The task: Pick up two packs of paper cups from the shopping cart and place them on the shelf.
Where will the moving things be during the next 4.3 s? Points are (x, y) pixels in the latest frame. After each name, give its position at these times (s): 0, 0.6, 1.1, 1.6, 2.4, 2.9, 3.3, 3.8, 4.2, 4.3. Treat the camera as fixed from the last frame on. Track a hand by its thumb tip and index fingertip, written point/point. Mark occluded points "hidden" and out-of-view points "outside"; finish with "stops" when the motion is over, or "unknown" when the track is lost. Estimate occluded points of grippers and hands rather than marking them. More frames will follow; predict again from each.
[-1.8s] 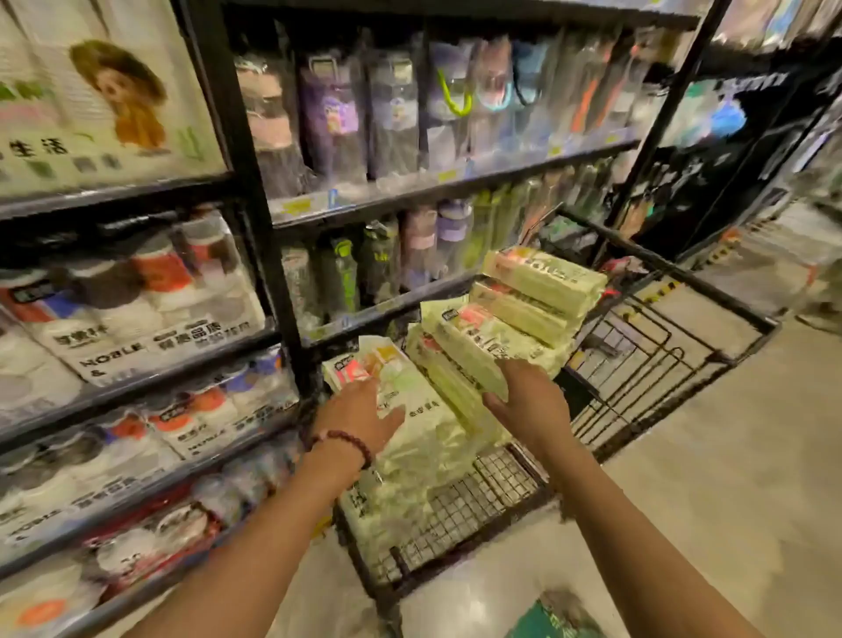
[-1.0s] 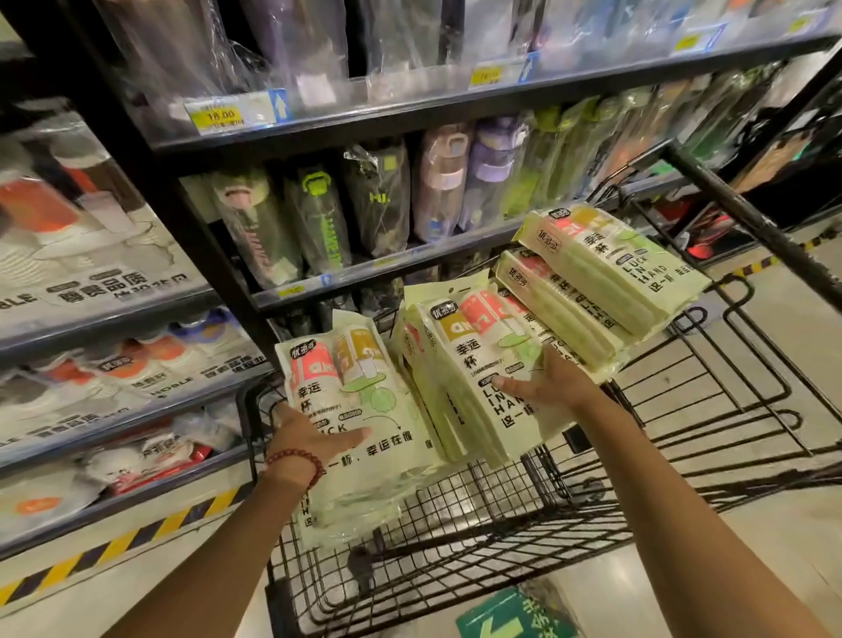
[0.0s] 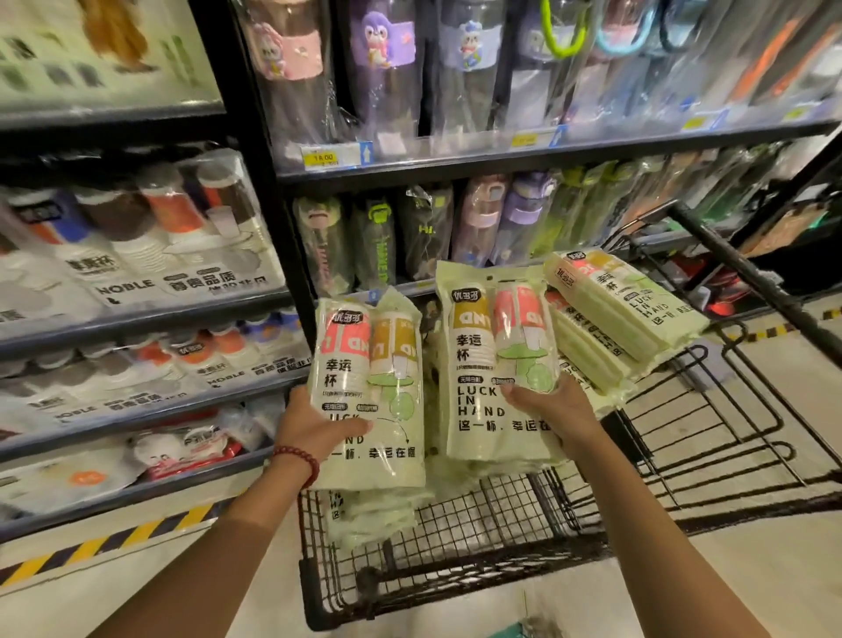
green pack of paper cups: (368, 392) outside hidden hidden hidden outside outside outside outside outside
green pack of paper cups: (497, 364) outside outside outside outside outside outside outside outside outside
left hand: (374, 425)/(341, 398) outside unknown
right hand: (504, 398)/(511, 380) outside/(45, 377) outside outside outside outside outside outside outside outside

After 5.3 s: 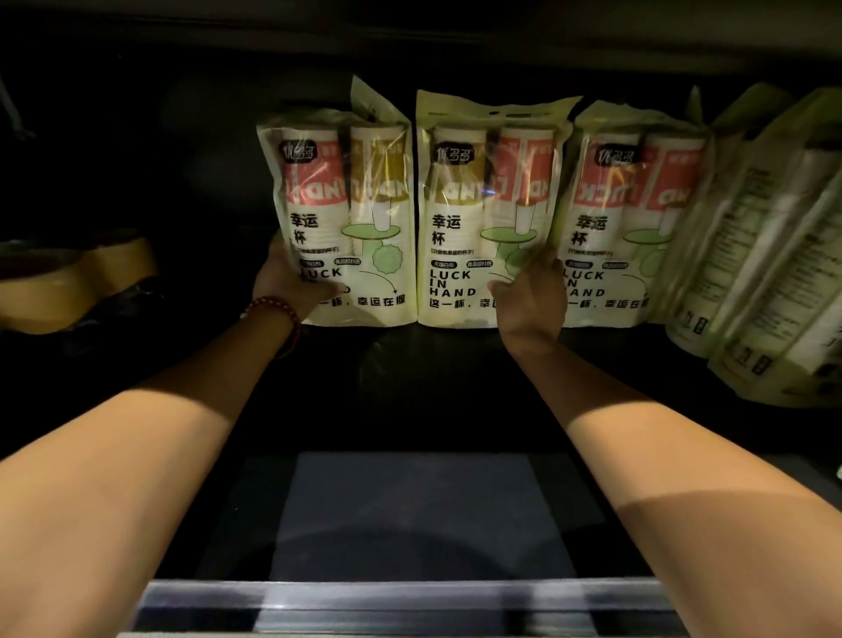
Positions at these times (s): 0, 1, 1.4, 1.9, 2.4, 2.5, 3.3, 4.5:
green pack of paper cups: (487, 213) (528, 247) stops

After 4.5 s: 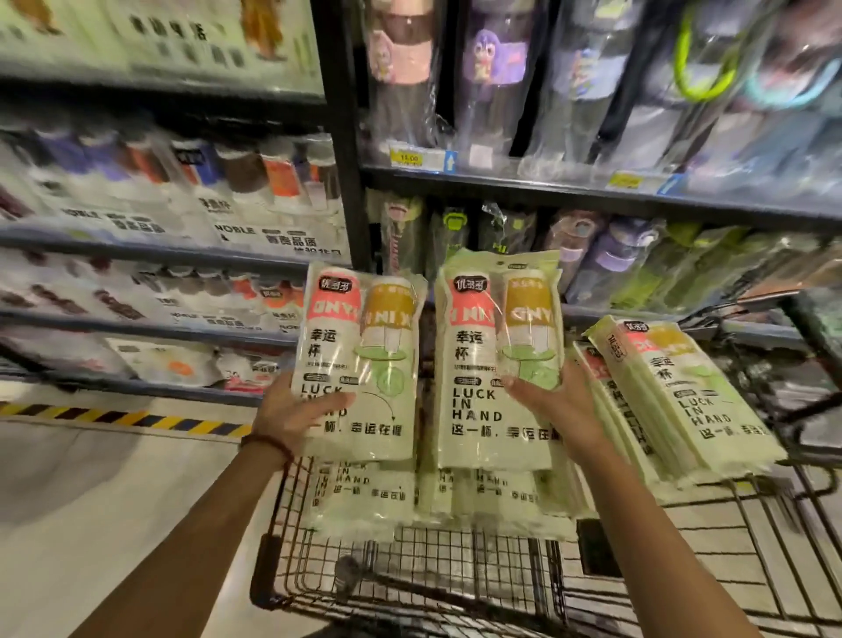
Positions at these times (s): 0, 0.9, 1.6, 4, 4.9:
green pack of paper cups: (359, 362) outside outside outside outside
green pack of paper cups: (499, 360) outside outside outside outside
left hand: (351, 400)/(334, 377) outside outside outside outside
right hand: (499, 381)/(517, 352) outside/(6, 144) outside outside outside

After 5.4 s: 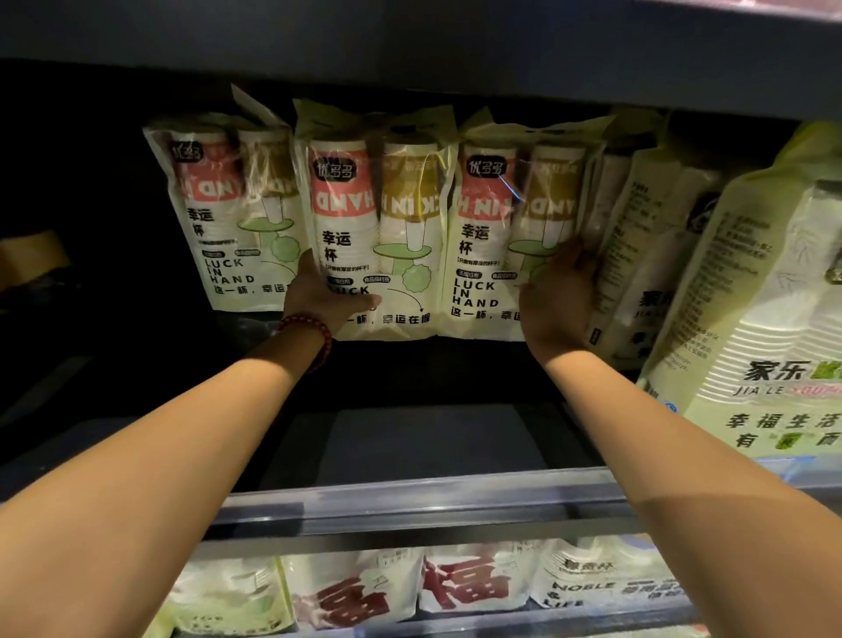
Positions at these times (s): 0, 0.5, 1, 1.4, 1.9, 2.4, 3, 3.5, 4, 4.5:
green pack of paper cups: (376, 224) (362, 233) hidden hidden hidden hidden hidden hidden hidden hidden
green pack of paper cups: (517, 226) (501, 251) stops
left hand: (380, 300)/(333, 258) (408, 405)/(374, 333) outside unknown
right hand: (541, 281)/(586, 234) (561, 407)/(584, 371) outside unknown

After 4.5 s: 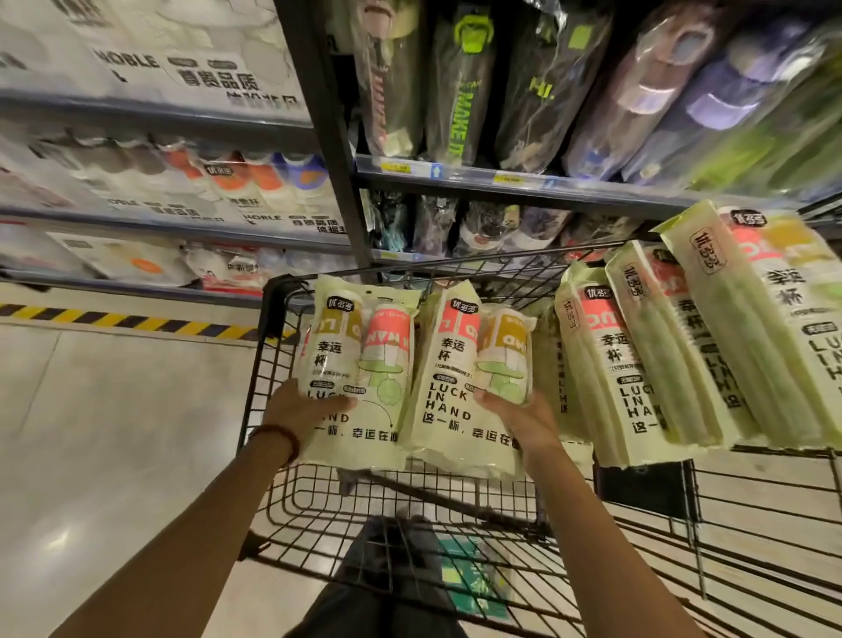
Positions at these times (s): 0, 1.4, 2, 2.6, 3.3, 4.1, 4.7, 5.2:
green pack of paper cups: (355, 372) hidden hidden hidden hidden outside outside outside
green pack of paper cups: (470, 381) hidden hidden hidden outside outside outside outside

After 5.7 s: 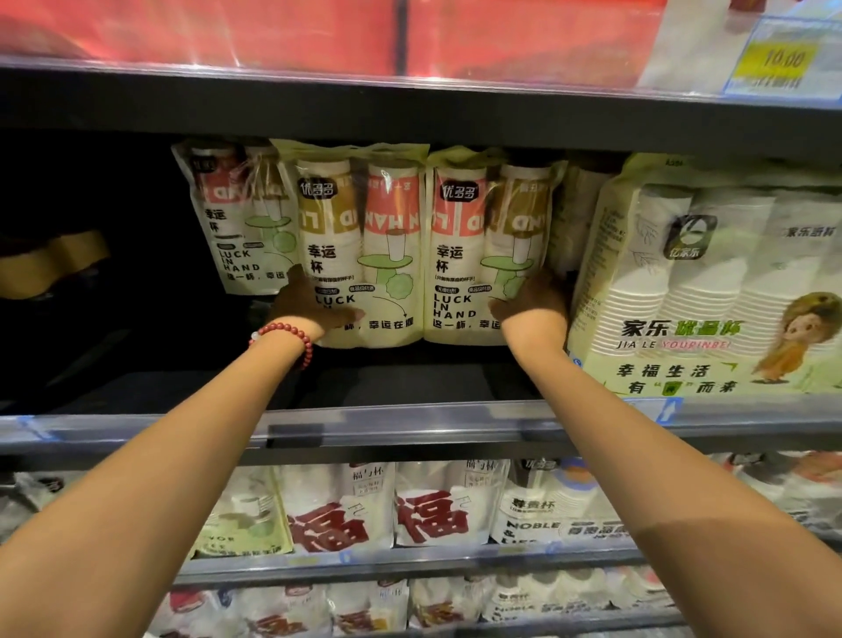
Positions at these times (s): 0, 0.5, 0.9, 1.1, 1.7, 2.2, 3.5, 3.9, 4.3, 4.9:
green pack of paper cups: (358, 243) (347, 256) hidden hidden hidden hidden hidden hidden hidden hidden
green pack of paper cups: (489, 247) (480, 276) (480, 276) hidden hidden hidden hidden hidden hidden hidden
left hand: (366, 310)/(315, 275) (459, 489)/(455, 409) outside outside outside outside outside outside outside outside
right hand: (491, 298)/(536, 275) (555, 499)/(576, 453) outside outside unknown

